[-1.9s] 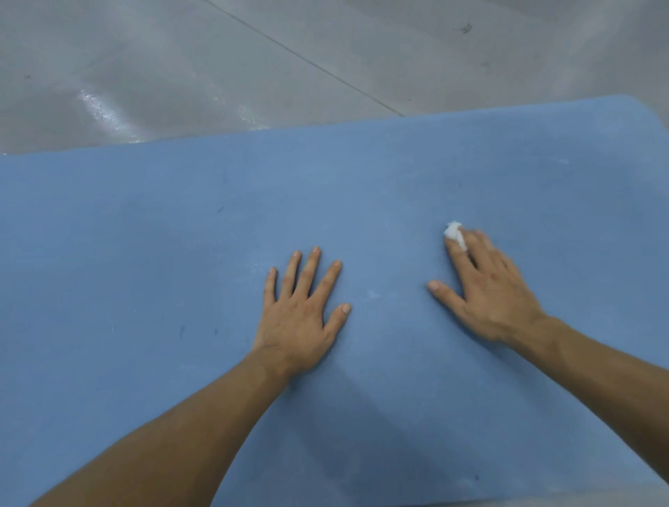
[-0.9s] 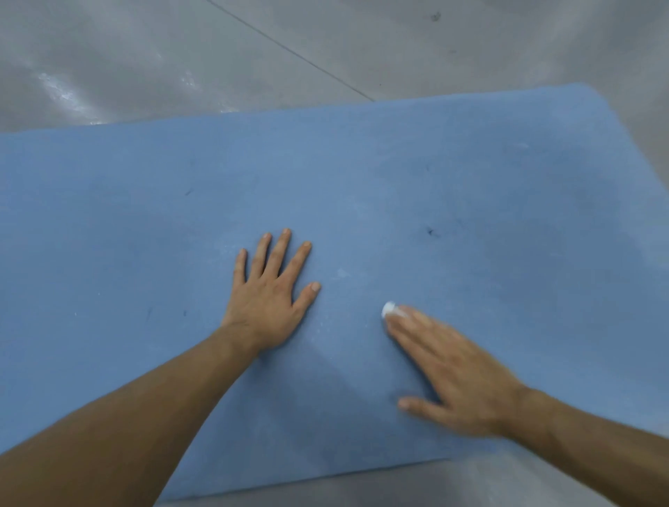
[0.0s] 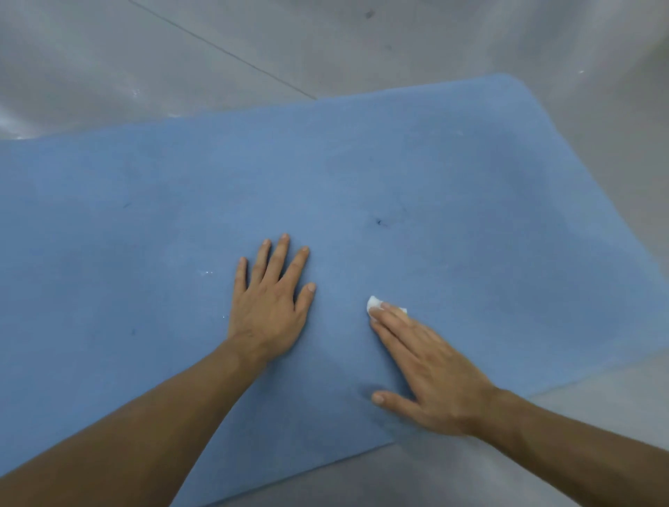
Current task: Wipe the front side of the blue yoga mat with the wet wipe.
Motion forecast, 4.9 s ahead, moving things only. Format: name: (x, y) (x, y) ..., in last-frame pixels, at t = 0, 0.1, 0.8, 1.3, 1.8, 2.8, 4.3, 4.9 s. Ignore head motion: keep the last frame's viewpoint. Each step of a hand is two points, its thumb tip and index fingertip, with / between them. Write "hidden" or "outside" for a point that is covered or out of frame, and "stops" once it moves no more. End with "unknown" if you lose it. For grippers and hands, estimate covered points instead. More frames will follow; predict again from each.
white wet wipe: (380, 306) (380, 296) (347, 190) (401, 175) (484, 124) (466, 86) (476, 168) (470, 198)
left hand: (309, 280)/(300, 244) (324, 276)/(315, 239) (306, 270)/(307, 230) (350, 225)/(340, 186) (400, 180)/(372, 153) (399, 181)/(376, 150) (374, 244)/(350, 215) (395, 248)/(369, 217)
right hand: (373, 384)/(379, 312) (373, 363)/(381, 301) (338, 205)/(336, 158) (396, 190)/(395, 154) (466, 162)/(465, 136) (455, 105)/(462, 92) (469, 198)/(475, 171) (468, 247)/(471, 205)

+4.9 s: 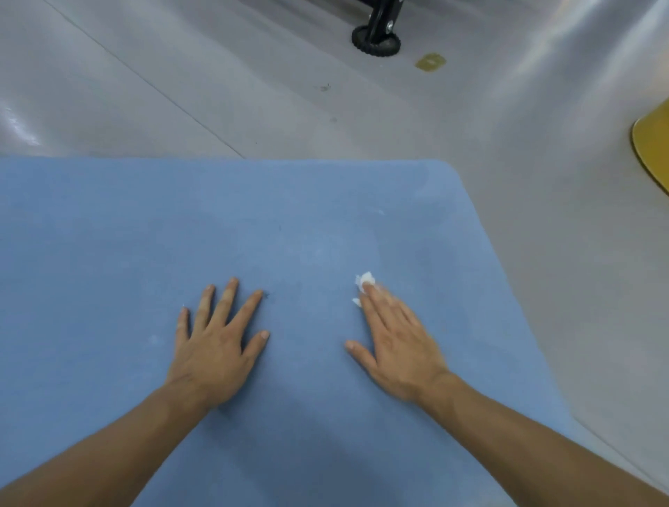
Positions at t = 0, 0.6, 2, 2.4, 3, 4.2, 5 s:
white wet wipe: (364, 283) (403, 264) (440, 298) (379, 314) (493, 304) (331, 382) (367, 426)
left hand: (262, 330)/(256, 288) (262, 329)/(256, 288) (274, 329)/(270, 288) (276, 329)/(270, 290) (275, 329)/(272, 290) (284, 352)/(277, 310) (285, 368)/(277, 324)
right hand: (351, 337)/(367, 290) (373, 303)/(400, 270) (406, 328)/(434, 300) (341, 369)/(373, 320) (456, 328)/(485, 307) (308, 459)/(321, 394) outside/(343, 448)

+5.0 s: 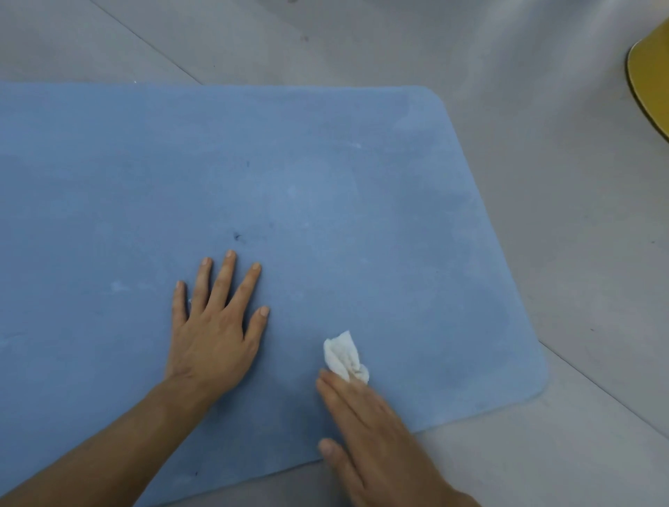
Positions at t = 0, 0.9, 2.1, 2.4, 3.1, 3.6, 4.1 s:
white wet wipe: (344, 356) (360, 357) (344, 209) (285, 231) (260, 214) (197, 349) (189, 231)
left hand: (261, 308)/(250, 265) (275, 320)/(271, 279) (214, 310)/(204, 265) (190, 314)/(178, 266) (174, 313)/(161, 267) (166, 311)/(161, 268) (102, 316)/(92, 277)
right hand: (322, 431)/(322, 378) (367, 420)/(368, 369) (328, 239)/(345, 206) (249, 282)/(260, 235) (267, 222)/(272, 189) (223, 394)/(197, 338) (175, 286)/(183, 230)

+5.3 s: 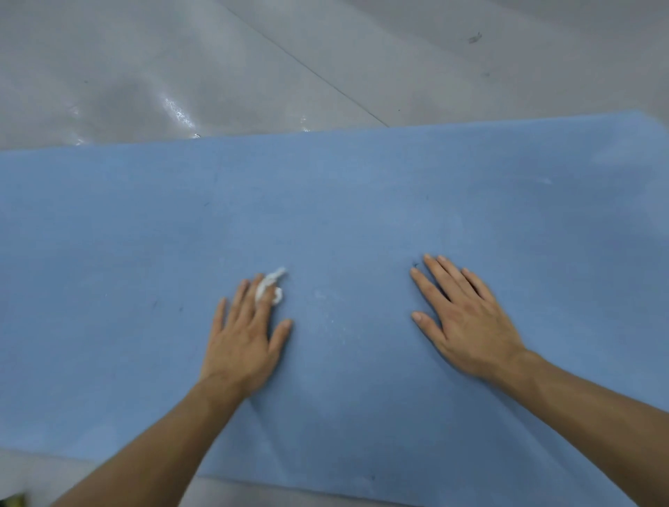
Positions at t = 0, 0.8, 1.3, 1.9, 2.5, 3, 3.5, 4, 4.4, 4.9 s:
white wet wipe: (270, 285) (286, 254) (264, 232) (204, 214) (332, 207) (178, 229) (274, 273) (238, 287) (298, 313) (264, 324)
left hand: (285, 323)/(268, 285) (296, 292)/(288, 252) (291, 265)/(274, 234) (220, 241)/(203, 213) (332, 246)/(336, 210) (200, 256)/(179, 232) (279, 315)/(273, 275) (265, 327)/(244, 290) (304, 359)/(290, 317) (297, 367)/(267, 326)
right hand: (419, 311)/(420, 271) (415, 308)/(416, 264) (408, 305)/(414, 264) (364, 274)/(357, 230) (356, 276)/(349, 232) (358, 277)/(350, 231) (366, 278)/(349, 239) (359, 321)/(347, 287) (372, 343)/(365, 309) (367, 344)/(363, 306)

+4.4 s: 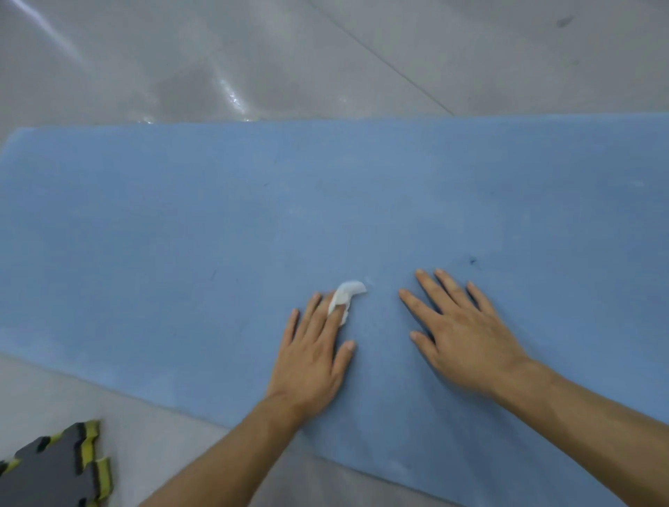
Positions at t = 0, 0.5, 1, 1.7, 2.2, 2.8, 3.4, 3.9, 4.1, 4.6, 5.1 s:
white wet wipe: (346, 297) (313, 303) (252, 299) (357, 357) (260, 275) (222, 214) (242, 172) (236, 168) stops
left hand: (348, 341)/(338, 300) (341, 348)/(316, 305) (268, 335)/(249, 306) (390, 409)/(363, 361) (273, 303)/(254, 274) (227, 228)/(215, 207) (251, 194)/(247, 169) (231, 187)/(236, 160) stops
right hand: (418, 336)/(413, 302) (414, 336)/(411, 298) (412, 335)/(410, 295) (402, 342)/(407, 298) (403, 340)/(403, 297) (364, 273)/(369, 247) (273, 222)/(292, 193) (279, 221)/(296, 188) (279, 223)/(295, 191) (280, 219)/(296, 190) (276, 215)/(293, 188)

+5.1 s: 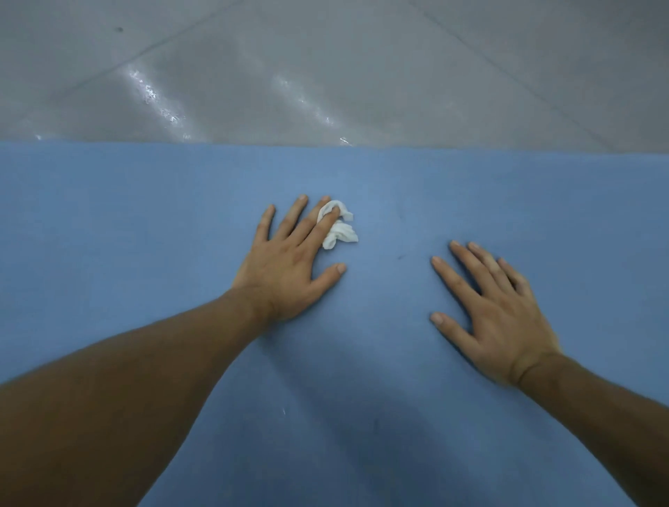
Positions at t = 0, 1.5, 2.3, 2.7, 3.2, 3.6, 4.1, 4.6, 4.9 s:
white wet wipe: (337, 225) (379, 478) (339, 491) (195, 469) (295, 464) outside outside outside outside
left hand: (336, 262)/(332, 209) outside/(368, 497) outside outside/(186, 486) outside/(295, 494) outside outside outside outside
right hand: (439, 310)/(442, 259) (413, 478)/(415, 417) (399, 442)/(433, 384) (401, 452)/(434, 384) (401, 454)/(431, 384) (419, 489)/(421, 418) outside outside outside

